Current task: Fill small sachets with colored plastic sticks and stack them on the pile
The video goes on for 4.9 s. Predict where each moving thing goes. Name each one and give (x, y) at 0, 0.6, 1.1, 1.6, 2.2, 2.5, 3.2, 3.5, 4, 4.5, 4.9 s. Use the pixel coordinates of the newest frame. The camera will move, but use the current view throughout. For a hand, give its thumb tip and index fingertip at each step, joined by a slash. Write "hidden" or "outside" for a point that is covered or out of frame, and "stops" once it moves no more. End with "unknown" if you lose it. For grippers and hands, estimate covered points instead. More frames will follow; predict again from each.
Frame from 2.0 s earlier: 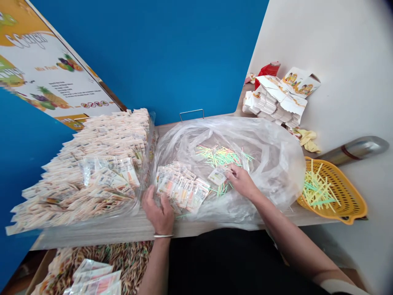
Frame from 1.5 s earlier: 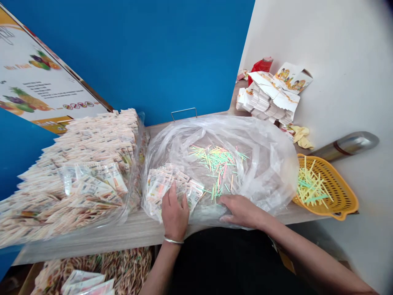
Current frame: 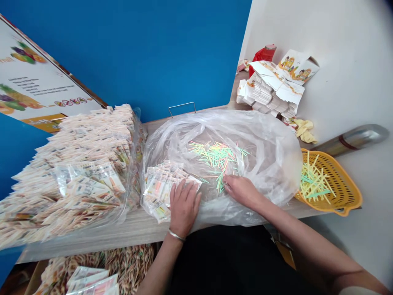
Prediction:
bunch of colored plastic sticks: hidden hidden hidden hidden (229, 160) (222, 158) (208, 162) (215, 159) (215, 162) (213, 163) (204, 149)
left hand: (200, 195)/(200, 184) (212, 180)/(209, 181) (211, 187)/(211, 188) (201, 178)/(200, 167) (209, 167)/(209, 158) (209, 164)/(208, 161) (198, 158)/(209, 159) (202, 160)/(212, 160) (199, 160)/(213, 159) (199, 163)/(210, 160) (197, 174)/(197, 171)
right hand: (226, 185)/(225, 185) (229, 173)/(226, 172) (236, 159)/(233, 160) (236, 166)/(232, 165) (230, 163)/(227, 165) (225, 155)/(223, 159) (205, 162)/(208, 163) (216, 151)/(214, 156) (215, 152)/(214, 161) (208, 159)/(209, 167) (204, 152)/(205, 150)

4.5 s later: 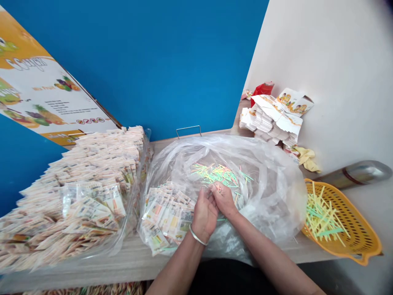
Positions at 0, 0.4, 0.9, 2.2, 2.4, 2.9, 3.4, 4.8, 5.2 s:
small printed clear sachet: hidden hidden (194, 216) (200, 222) (202, 221) (214, 223) (222, 221) (220, 217) (218, 217)
bunch of colored plastic sticks: (217, 188) (208, 172) (233, 187) (228, 206) (231, 203) (233, 200) (226, 202) (227, 197) (226, 202)
left hand: (203, 188)/(214, 186) (200, 200)/(201, 195) (196, 225)/(197, 219) (198, 218)/(192, 231) (199, 218)/(195, 230) (213, 218)/(215, 222) (220, 216)/(221, 225) (217, 213)/(221, 213) (217, 211)/(222, 207)
right hand: (212, 184)/(212, 192) (208, 174)/(209, 172) (233, 177)/(232, 181) (224, 201)/(219, 200) (225, 197)/(224, 203) (236, 182)/(232, 188) (223, 191)/(216, 202) (216, 192)/(208, 203) (212, 202)/(205, 202)

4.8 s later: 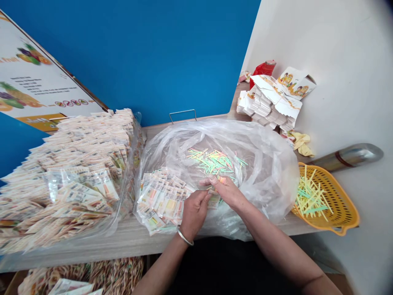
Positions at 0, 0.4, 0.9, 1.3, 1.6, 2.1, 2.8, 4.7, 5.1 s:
small printed clear sachet: (213, 199) (211, 199) (207, 198) (147, 189) (148, 183) (151, 185) hidden hidden hidden
bunch of colored plastic sticks: (220, 180) (219, 185) (208, 197) hidden hidden hidden hidden hidden hidden
bunch of colored plastic sticks: hidden hidden hidden (193, 154) (188, 155) (214, 134) (226, 153) (218, 178) (217, 180)
left hand: (210, 195)/(214, 195) (210, 194)/(215, 190) (204, 198)/(209, 193) (145, 192)/(148, 191) (147, 189)/(146, 184) (144, 192)/(140, 186) (167, 198)/(166, 187) (207, 174)/(215, 173) (208, 179)/(212, 178)
right hand: (209, 176)/(201, 187) (205, 185)/(198, 186) (211, 197)/(211, 202) (200, 160)/(199, 161) (191, 159)/(190, 153) (214, 139)/(214, 142) (223, 155)/(222, 156) (216, 167)/(206, 172) (222, 166)/(209, 172)

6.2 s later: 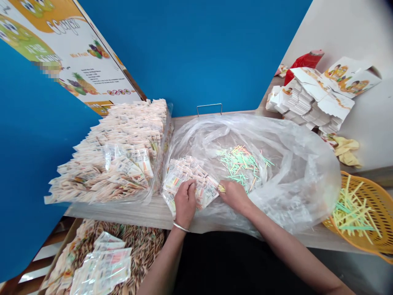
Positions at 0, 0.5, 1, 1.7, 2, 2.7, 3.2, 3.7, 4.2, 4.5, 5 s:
small printed clear sachet: (206, 192) (210, 195) (220, 190) (232, 197) (244, 198) (241, 190) (178, 171) (180, 172) stops
bunch of colored plastic sticks: (221, 188) (220, 190) (227, 187) (239, 190) (275, 181) (244, 186) hidden hidden hidden hidden hidden
left hand: (193, 185)/(196, 181) (205, 191)/(208, 188) (220, 186)/(219, 181) (233, 192)/(225, 196) (244, 197)/(237, 199) (237, 191)/(242, 187) (174, 173)/(174, 169) (177, 172)/(173, 165) (178, 176)/(173, 167) (179, 179)/(173, 169) (184, 180)/(182, 170)
right hand: (220, 189)/(221, 190) (219, 190)/(220, 190) (231, 187)/(229, 187) (241, 189)/(239, 190) (273, 165)/(254, 169) (243, 180)/(231, 175) (246, 153)/(241, 149) (247, 156)/(240, 148) (246, 157)/(245, 158) (251, 155)/(249, 155) (248, 151)/(247, 152)

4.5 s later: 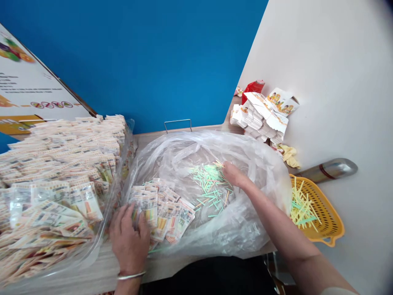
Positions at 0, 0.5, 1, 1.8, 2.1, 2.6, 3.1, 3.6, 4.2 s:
bunch of colored plastic sticks: (219, 165) (216, 164) (238, 151) (229, 183) (222, 189) (226, 194) (237, 180) (224, 176) (217, 181)
left hand: (144, 214)/(135, 203) (150, 215)/(146, 204) (164, 213)/(163, 203) (198, 203)/(199, 194) (205, 185)/(218, 181) (203, 190)/(217, 187) (200, 211)/(203, 204) (191, 224)/(190, 219) (191, 223)/(191, 223)
right hand: (223, 170)/(222, 170) (219, 167)/(219, 167) (235, 151)/(234, 155) (225, 175)/(224, 183) (211, 187)/(217, 193) (218, 186)/(211, 199) (230, 177)/(223, 177) (221, 176)/(221, 177) (219, 184)/(217, 181)

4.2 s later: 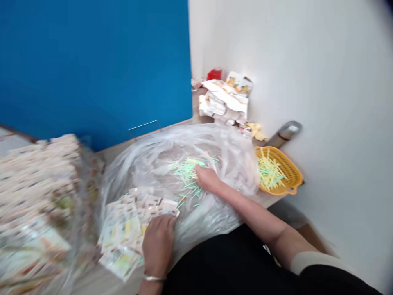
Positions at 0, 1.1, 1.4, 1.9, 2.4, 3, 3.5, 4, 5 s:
small printed clear sachet: hidden (165, 217) (172, 216) (174, 216) (177, 216) (169, 215) (167, 210) (177, 219) (180, 209)
bunch of colored plastic sticks: (196, 174) (195, 189) (187, 194) (192, 194) (194, 204) (196, 202) (196, 204) (189, 209) (183, 206)
left hand: (176, 219)/(177, 220) (167, 216)/(165, 211) (167, 212)/(170, 215) (172, 212)/(174, 214) (171, 224)/(178, 221) (170, 213)/(172, 222) (164, 212)/(168, 211) (180, 222)/(180, 216) (183, 215)/(180, 220)
right hand: (198, 176)/(196, 173) (182, 196)/(182, 192) (174, 205)/(181, 207) (177, 204)/(184, 207) (183, 202)/(187, 209) (180, 213)/(181, 212) (182, 212)/(182, 217) (192, 212)/(194, 213) unknown

